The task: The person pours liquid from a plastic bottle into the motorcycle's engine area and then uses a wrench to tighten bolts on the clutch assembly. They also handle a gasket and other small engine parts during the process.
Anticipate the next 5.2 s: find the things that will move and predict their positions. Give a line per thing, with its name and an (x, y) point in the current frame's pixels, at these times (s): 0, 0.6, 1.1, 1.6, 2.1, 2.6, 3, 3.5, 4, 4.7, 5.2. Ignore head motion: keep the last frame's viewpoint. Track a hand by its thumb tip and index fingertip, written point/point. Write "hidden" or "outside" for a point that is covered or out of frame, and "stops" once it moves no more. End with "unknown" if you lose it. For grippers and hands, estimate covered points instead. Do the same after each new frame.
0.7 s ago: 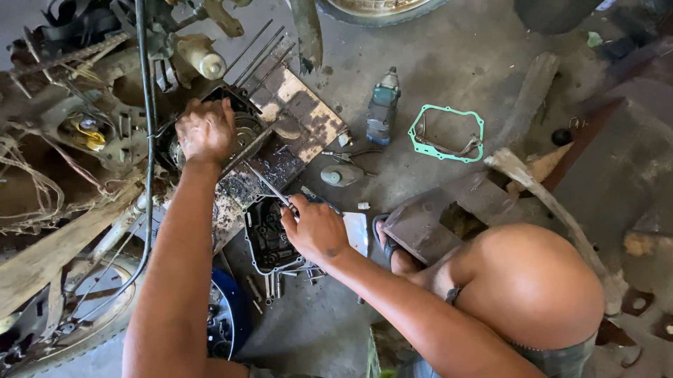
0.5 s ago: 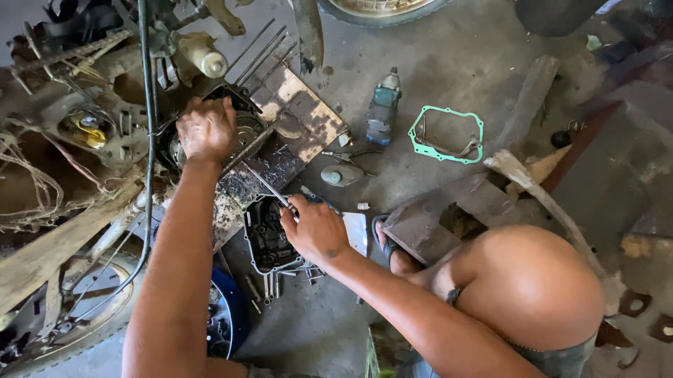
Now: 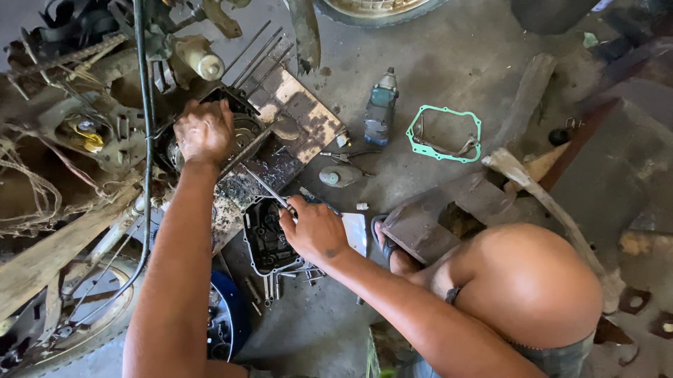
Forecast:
long metal screwdriver: (273, 192) (270, 193) (274, 196) (267, 198) (276, 197) (277, 194) (279, 194) (273, 192) (292, 222) (418, 181) (416, 197)
left hand: (225, 103)/(218, 112) (244, 108)/(225, 115) (236, 105)/(229, 119) (260, 120)/(231, 112) (264, 114)/(242, 112) (263, 113)/(242, 109) (268, 113)/(243, 111) (265, 110)/(243, 112) (246, 119)/(222, 113) (239, 256)/(239, 255) (286, 234)/(279, 221)
right hand: (282, 212)/(294, 207) (281, 213)/(291, 212) (290, 214)/(298, 208) (274, 219)/(287, 212) (281, 215)/(291, 208) (284, 214)/(293, 210) (286, 213)/(291, 215) (283, 210)/(286, 214) (311, 239)/(327, 224) (441, 189)/(433, 179) (411, 184)/(413, 174)

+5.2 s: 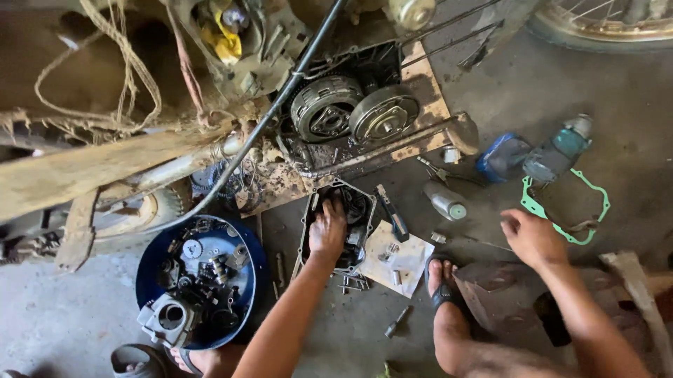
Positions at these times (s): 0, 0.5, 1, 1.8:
small translucent plastic bottle: (446, 202) (446, 202) (446, 209) (443, 234)
left hand: (336, 221)/(333, 204) (342, 215)/(339, 194) (341, 214)/(339, 200) (364, 199)/(334, 183)
right hand: (501, 231)/(504, 220) (471, 191)/(449, 211) (454, 193)/(441, 205) (456, 207)/(444, 215)

